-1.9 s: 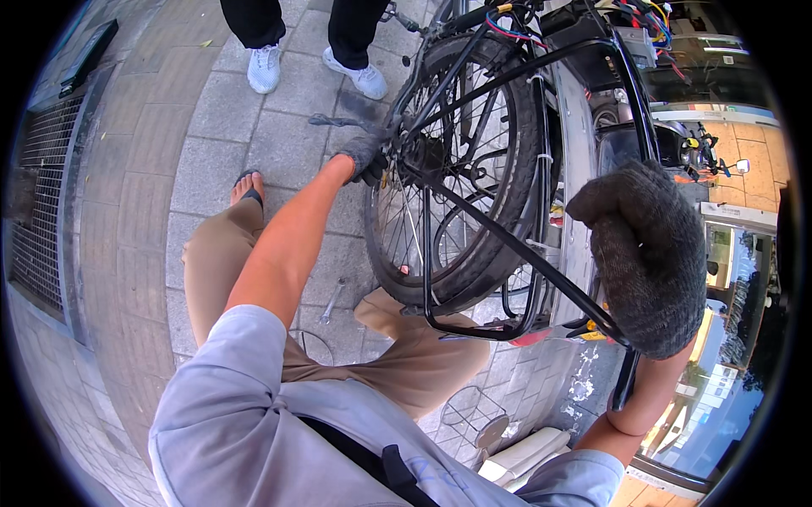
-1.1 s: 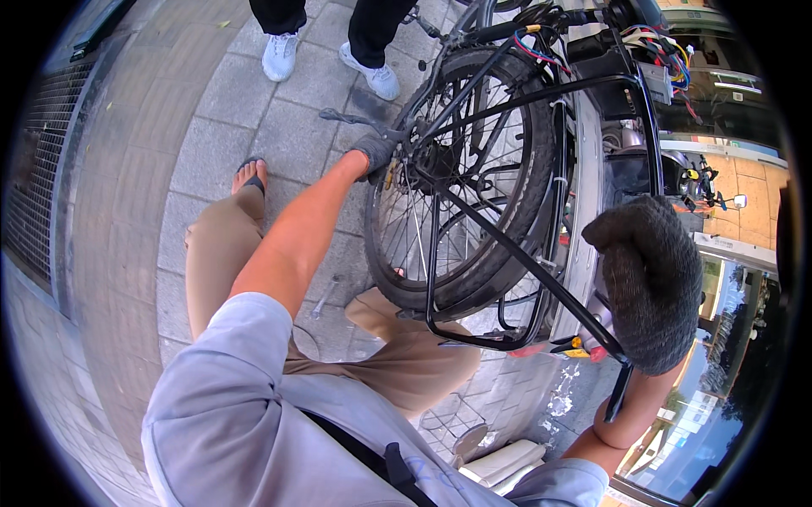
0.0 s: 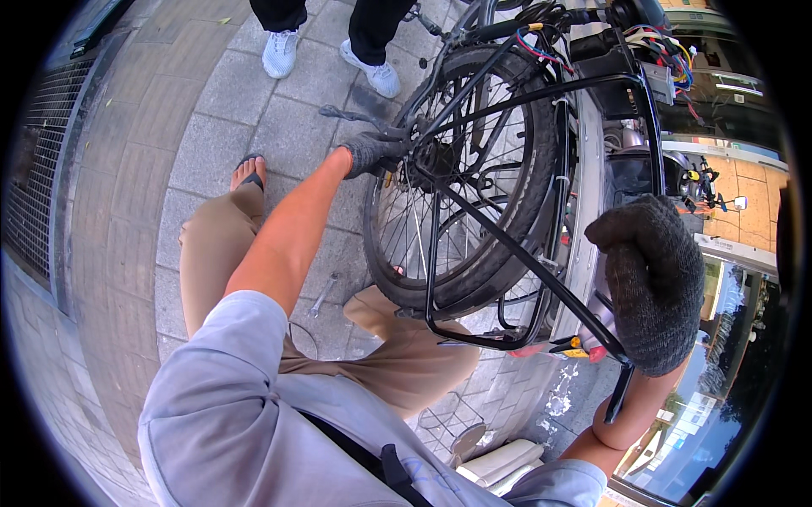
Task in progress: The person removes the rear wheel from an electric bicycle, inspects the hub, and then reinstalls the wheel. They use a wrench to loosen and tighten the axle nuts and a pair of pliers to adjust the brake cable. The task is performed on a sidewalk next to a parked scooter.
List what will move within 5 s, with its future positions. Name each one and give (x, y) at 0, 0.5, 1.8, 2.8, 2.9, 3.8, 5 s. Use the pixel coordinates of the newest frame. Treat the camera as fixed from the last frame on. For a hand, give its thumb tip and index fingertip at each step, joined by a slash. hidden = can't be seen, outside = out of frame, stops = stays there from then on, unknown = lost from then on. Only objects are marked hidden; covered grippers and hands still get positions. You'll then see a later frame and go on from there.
left hand: (405, 144)/(403, 151) (394, 155)/(396, 147) (409, 142)/(409, 151) (403, 141)/(404, 148) (404, 138)/(403, 149) (402, 164)/(410, 144) (370, 160)/(367, 148)
right hand: (623, 258)/(611, 239) (623, 256)/(609, 239) (643, 221)/(635, 185) (668, 324)/(671, 292) (667, 322)/(667, 295) (665, 334)/(665, 308) (672, 323)/(669, 301)

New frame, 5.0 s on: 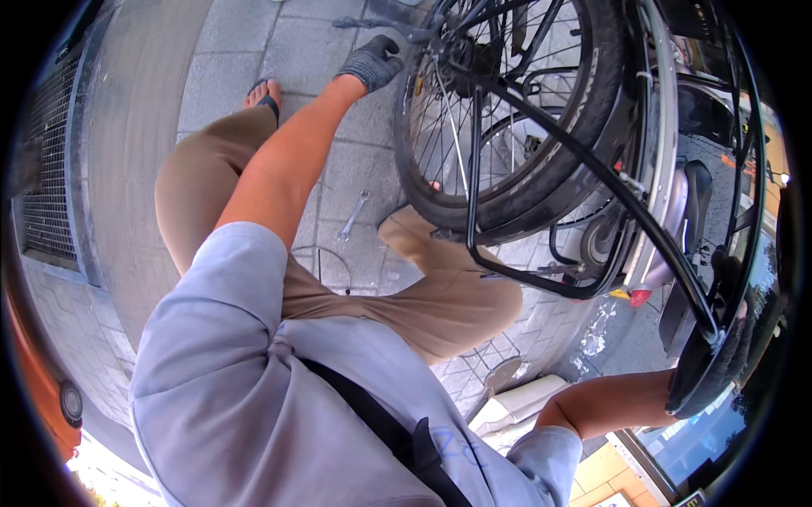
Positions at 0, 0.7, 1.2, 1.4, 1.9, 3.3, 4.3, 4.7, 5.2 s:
silver open-end wrench: (353, 217) (353, 217) (348, 220) (347, 221) (342, 224) (317, 84) (376, 50) (405, 63) (393, 98)
left hand: (396, 68)/(392, 56) (358, 205)/(351, 192) (359, 198)/(360, 193) (358, 191)/(359, 185) (351, 207)/(351, 196) (577, 240)/(642, 195) (588, 232)/(621, 196) (584, 238)/(629, 201) (579, 223)/(625, 188)
right hand: (741, 303)/(737, 272) (723, 322)/(726, 298) (717, 315)/(722, 293) (716, 314)/(723, 291) (728, 293)/(740, 266) (346, 100)/(340, 109) (404, 71)/(387, 83) (414, 94)/(404, 105) (397, 123)/(403, 125)

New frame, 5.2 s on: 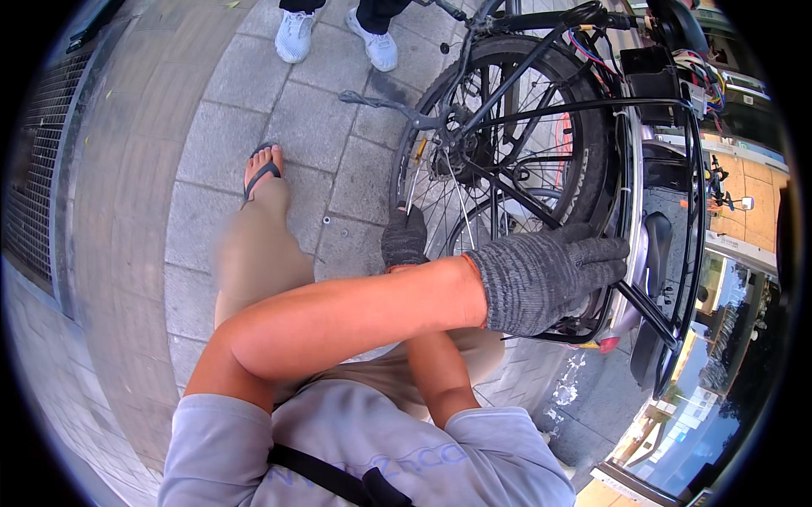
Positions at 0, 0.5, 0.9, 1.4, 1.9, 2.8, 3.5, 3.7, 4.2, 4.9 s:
silver open-end wrench: (412, 190) (429, 179) (413, 180) (423, 175) (413, 170) (428, 180) (441, 166) (432, 162) (380, 227) (380, 236)
left hand: (572, 299)/(604, 270) (573, 307)/(596, 284) (571, 304)/(608, 274) (566, 308)/(609, 278) (570, 313)/(613, 279) (576, 307)/(620, 270) (570, 305)/(617, 269) (573, 299)/(615, 270) (423, 126)/(413, 121) (434, 138)/(432, 147)
right hand: (401, 207)/(404, 208) (414, 195)/(414, 199) (402, 193)/(392, 203) (408, 189)/(405, 195) (403, 182)/(403, 189) (435, 194)/(425, 196) (430, 180)/(427, 185) (415, 196)/(420, 204) (395, 248)/(407, 252) (392, 250)/(404, 253)

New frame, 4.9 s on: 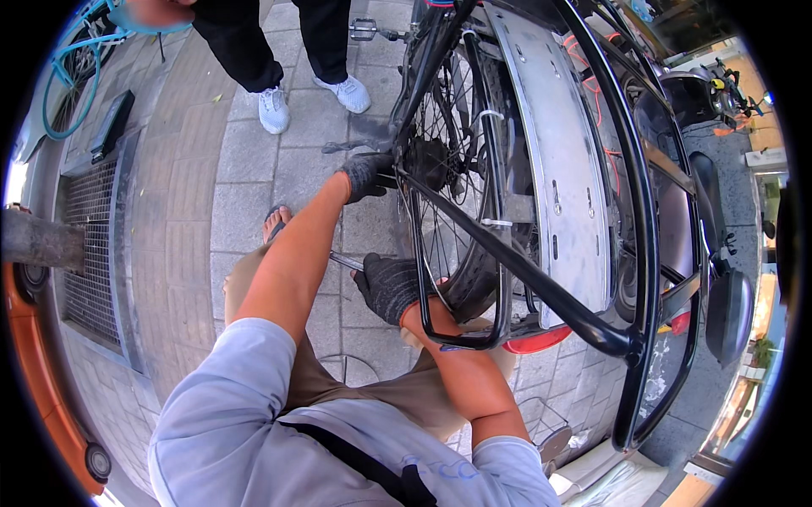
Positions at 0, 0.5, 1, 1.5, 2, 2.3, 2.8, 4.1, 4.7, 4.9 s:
silver open-end wrench: (346, 262) (344, 263) (358, 268) (360, 272) hidden hidden hidden (397, 319) stops
tireless spoked wheel with hub motor: hidden hidden hidden hidden (553, 244) (553, 244) (553, 244) (555, 235) (550, 242) (554, 265)
left hand: (394, 158)/(401, 167) (400, 156)/(397, 169) (397, 153)/(395, 164) (392, 157)/(392, 164) (413, 83)/(444, 21) (692, 339)/(703, 220) (555, 174)/(476, 48) (635, 351)/(638, 275) (648, 410)/(607, 366) (640, 416)/(596, 393)
right hand: (359, 273)/(377, 273) (358, 275)/(377, 276) (375, 282)/(386, 280) (384, 292)/(390, 290) (363, 313)/(360, 305) (348, 329)/(345, 322) (360, 315)/(358, 311) (597, 189)/(603, 179) (608, 204)/(609, 198) (613, 242)/(616, 239)

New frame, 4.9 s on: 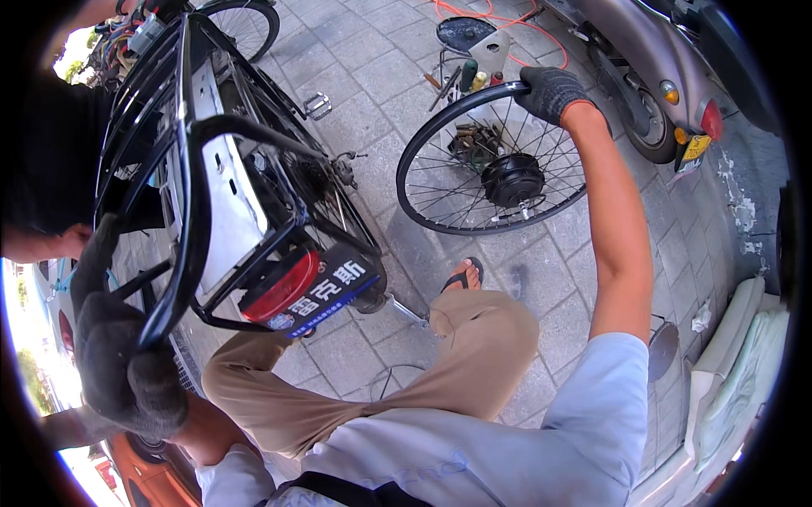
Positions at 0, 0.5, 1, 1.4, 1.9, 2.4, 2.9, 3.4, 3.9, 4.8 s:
tireless spoked wheel with hub motor: (505, 167) (600, 221) (579, 274) (569, 277) (563, 290) stops
green-handled screwdriver: (468, 76) (468, 76) (468, 76) (468, 76) (485, 66) (502, 56) (375, 354) (347, 228) (314, 235) (318, 230)
left hand: (140, 349)/(138, 328) (172, 278)/(155, 253) (154, 274)/(146, 283) (121, 287)/(126, 292) (118, 329)/(154, 337) (188, 281)/(180, 309) (212, 342)/(136, 284) (241, 274)/(216, 213) (233, 234)/(246, 212) (275, 202)/(284, 200)
right hand: (520, 94)/(526, 89) (652, 203)/(661, 196) (537, 319)/(545, 316) (517, 306)/(527, 301) (468, 69)/(461, 53) (504, 62)/(520, 56) (375, 380)/(376, 355) (358, 254)/(350, 254) (308, 251)/(309, 255) (314, 232)/(302, 247)

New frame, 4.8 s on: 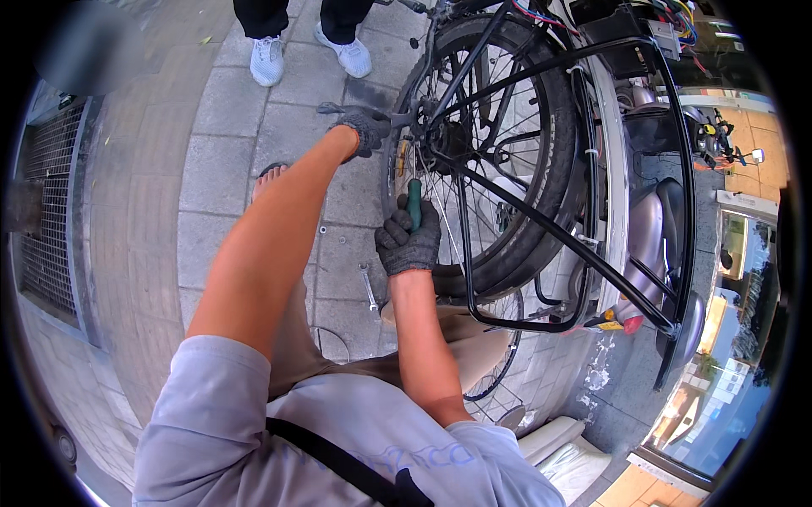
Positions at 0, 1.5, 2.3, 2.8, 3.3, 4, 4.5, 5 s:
green-handled screwdriver: (414, 193) (385, 192) (412, 188) (417, 186) (407, 202) (402, 200) (401, 196) (387, 208)
left hand: (393, 126)/(390, 127) (423, 117)/(413, 116) (464, 105)/(448, 94) (471, 113)/(455, 99) (473, 113)/(460, 103) (473, 113)/(459, 101) (452, 113)/(446, 99) (378, 218)/(416, 183)
right hand: (426, 200)/(406, 202) (381, 196)/(375, 201) (401, 191)/(396, 198) (407, 191)/(401, 197) (404, 207)/(395, 212) (400, 204)/(390, 207) (397, 205)/(391, 205) (398, 175)/(378, 170)

